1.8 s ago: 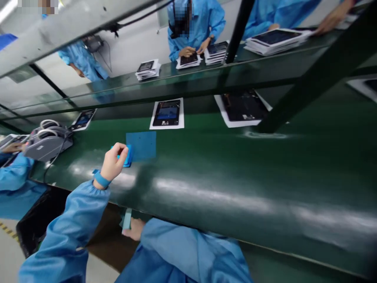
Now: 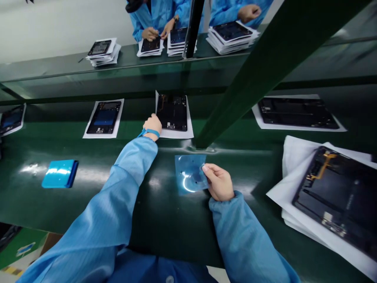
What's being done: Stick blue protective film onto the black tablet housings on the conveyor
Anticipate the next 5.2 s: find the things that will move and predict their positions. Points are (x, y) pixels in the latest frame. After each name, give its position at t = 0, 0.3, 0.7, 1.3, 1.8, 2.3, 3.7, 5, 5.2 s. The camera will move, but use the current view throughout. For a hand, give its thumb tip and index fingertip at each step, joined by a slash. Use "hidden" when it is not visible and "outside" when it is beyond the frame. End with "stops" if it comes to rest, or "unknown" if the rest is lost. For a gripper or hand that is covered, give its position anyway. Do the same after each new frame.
black tablet housing on white paper: (173, 112) (154, 119) (131, 177) stops
blue protective film: (191, 173) (193, 169) (191, 170) (137, 183) (140, 173) (139, 180) (136, 180) stops
left hand: (157, 120)/(155, 118) (134, 122)/(133, 123) (109, 190)/(106, 192) (130, 178)/(129, 180) (121, 191)/(116, 196) (122, 201)/(123, 199) stops
right hand: (203, 166)/(202, 167) (205, 167)/(205, 167) (201, 166)/(204, 165) (155, 177)/(162, 175) (155, 173)/(163, 174) (155, 180)/(160, 180) (152, 180)/(158, 182) stops

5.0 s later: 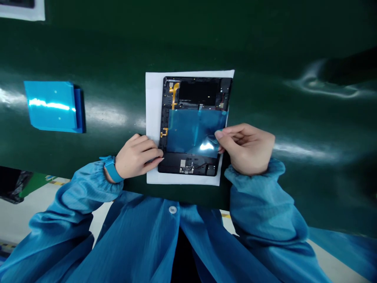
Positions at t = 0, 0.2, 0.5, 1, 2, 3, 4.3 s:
blue protective film: (197, 132) (197, 132) (196, 132) (195, 132) (192, 132) (192, 132) (188, 130)
left hand: (162, 157)/(161, 155) (162, 157)/(161, 155) (162, 157)/(161, 155) (162, 156)/(161, 153) (165, 150)/(168, 102) (165, 154)/(168, 102) (181, 76)/(179, 72)
right hand: (213, 133)/(219, 134) (214, 133)/(219, 134) (212, 133)/(219, 134) (213, 132)/(220, 130) (176, 145)/(175, 127) (173, 169)/(173, 146) (226, 133)/(222, 121)

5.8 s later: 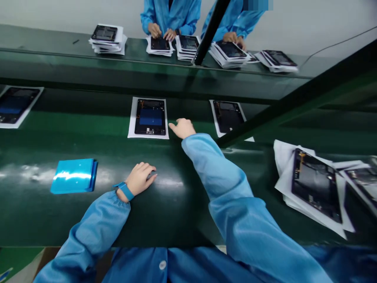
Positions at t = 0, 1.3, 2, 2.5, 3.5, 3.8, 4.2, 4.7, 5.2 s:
black tablet housing on white paper: (229, 116) (181, 135) (176, 175) stops
blue protective film: hidden hidden (78, 170) (133, 176) (45, 171) (1, 168) (123, 198) (153, 200) (169, 204)
pale blue backing sheet: hidden hidden hidden hidden outside (82, 281) hidden hidden hidden
left hand: (157, 174)/(156, 172) (177, 137)/(171, 144) (99, 173)/(88, 175) (127, 184)/(121, 189) unknown
right hand: (173, 125)/(178, 126) (174, 156)/(172, 157) (191, 189)/(187, 185) (145, 206)/(145, 186) outside (85, 272)/(83, 275) (130, 253)/(131, 236) (167, 223)/(161, 223) (183, 206)/(180, 209)

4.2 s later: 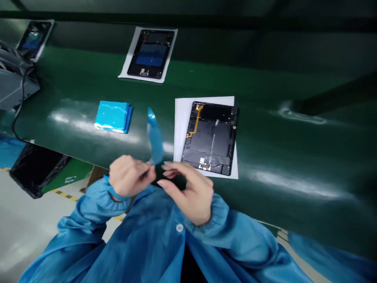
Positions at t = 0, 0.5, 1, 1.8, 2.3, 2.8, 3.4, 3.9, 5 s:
blue protective film: (154, 138) (187, 144) (205, 153) (219, 140) (221, 141) (221, 142) (218, 142) (217, 141) (215, 138)
left hand: (152, 166)/(149, 168) (185, 165)/(185, 149) (193, 146)/(194, 133) (188, 152)/(186, 152) (188, 152)/(188, 152) (189, 152)/(188, 151) (188, 152)/(189, 150) (188, 152)/(188, 150) (204, 143)/(214, 142)
right hand: (158, 181)/(160, 169) (200, 168)/(194, 165) (221, 159)/(217, 161) (232, 141)/(237, 142) (232, 142)/(237, 143) (231, 142)/(237, 144) (230, 143)/(236, 143) (229, 142)/(235, 142) (230, 139)/(241, 137)

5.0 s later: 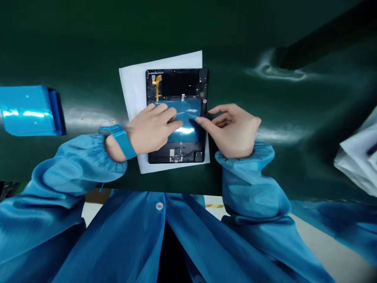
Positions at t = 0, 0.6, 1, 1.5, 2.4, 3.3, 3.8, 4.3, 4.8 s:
left hand: (168, 130)/(180, 125) (150, 117)/(149, 95) (155, 148)/(149, 96) (154, 150)/(148, 95) (153, 148)/(147, 93) (154, 146)/(147, 92) (156, 146)/(149, 93) (156, 145)/(150, 94) (153, 78)/(152, 61)
right hand: (196, 120)/(208, 114) (178, 133)/(177, 126) (161, 132)/(158, 111) (161, 138)/(162, 113) (184, 143)/(184, 126) (193, 125)/(194, 103) (164, 159)/(163, 134) (165, 159)/(162, 135) (166, 125)/(170, 103)

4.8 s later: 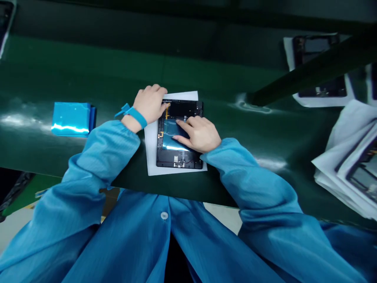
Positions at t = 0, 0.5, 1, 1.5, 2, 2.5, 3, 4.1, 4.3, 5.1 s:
black tablet housing on white paper: (180, 134) (179, 134) (177, 110) (156, 52) (149, 52) (128, 49) stops
blue protective film: (179, 135) (180, 134) (175, 116) (156, 55) (149, 55) (127, 53) stops
blue protective film: hidden hidden hidden (61, 120) (69, 119) (109, 113) (125, 131) (23, 144) (64, 162) (175, 120)
left hand: (166, 104)/(166, 94) (170, 98)/(172, 95) (171, 64)/(168, 69) (103, 96)/(96, 94) (91, 125)/(83, 129) (111, 137)/(103, 143) (146, 147)/(137, 149) (28, 154)/(24, 156) (63, 168)/(60, 174) (176, 140)/(170, 148)
right hand: (173, 137)/(177, 122) (165, 154)/(165, 138) (197, 135)/(193, 135) (171, 60)/(174, 59) (166, 67)/(169, 62) (110, 131)/(111, 123) (136, 146)/(136, 137) unknown

